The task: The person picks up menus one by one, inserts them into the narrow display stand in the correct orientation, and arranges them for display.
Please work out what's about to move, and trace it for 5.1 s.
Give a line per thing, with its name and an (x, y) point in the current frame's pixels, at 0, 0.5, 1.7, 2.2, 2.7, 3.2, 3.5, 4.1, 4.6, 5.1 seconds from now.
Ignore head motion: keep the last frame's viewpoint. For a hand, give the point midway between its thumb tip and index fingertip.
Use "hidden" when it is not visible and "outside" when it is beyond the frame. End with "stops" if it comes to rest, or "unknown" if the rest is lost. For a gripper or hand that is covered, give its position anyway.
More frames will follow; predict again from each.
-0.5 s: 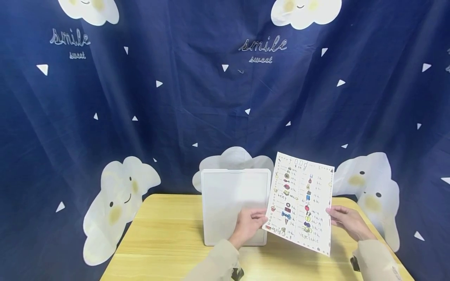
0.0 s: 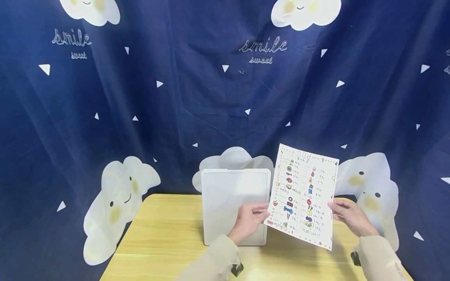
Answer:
hand-drawn paper food menu: (302, 195) (300, 184) (270, 165) (265, 159) (258, 158) (253, 161) (251, 162) (250, 163) (245, 152) (243, 142)
left hand: (269, 211) (262, 203) (229, 186) (225, 177) (221, 163) (219, 150) (219, 143) (217, 142) (211, 136) (207, 134)
right hand: (327, 206) (325, 195) (297, 176) (293, 168) (287, 165) (282, 166) (280, 166) (278, 168) (277, 179) (282, 171)

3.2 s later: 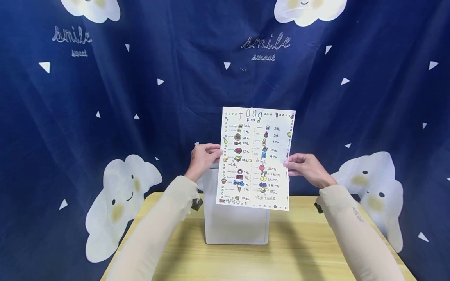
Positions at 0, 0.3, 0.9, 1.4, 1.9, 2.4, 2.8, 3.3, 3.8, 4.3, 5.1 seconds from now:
hand-drawn paper food menu: (255, 160) (253, 161) (251, 162) (247, 151) (245, 141) (244, 133) (242, 128) (241, 125) (234, 117) stops
left hand: (221, 149) (220, 142) (219, 141) (212, 135) (208, 133) (206, 135) (204, 135) (204, 134) (198, 128) stops
right hand: (284, 165) (283, 166) (281, 168) (279, 178) (284, 171) (290, 156) (288, 145) (287, 143) (282, 135) stops

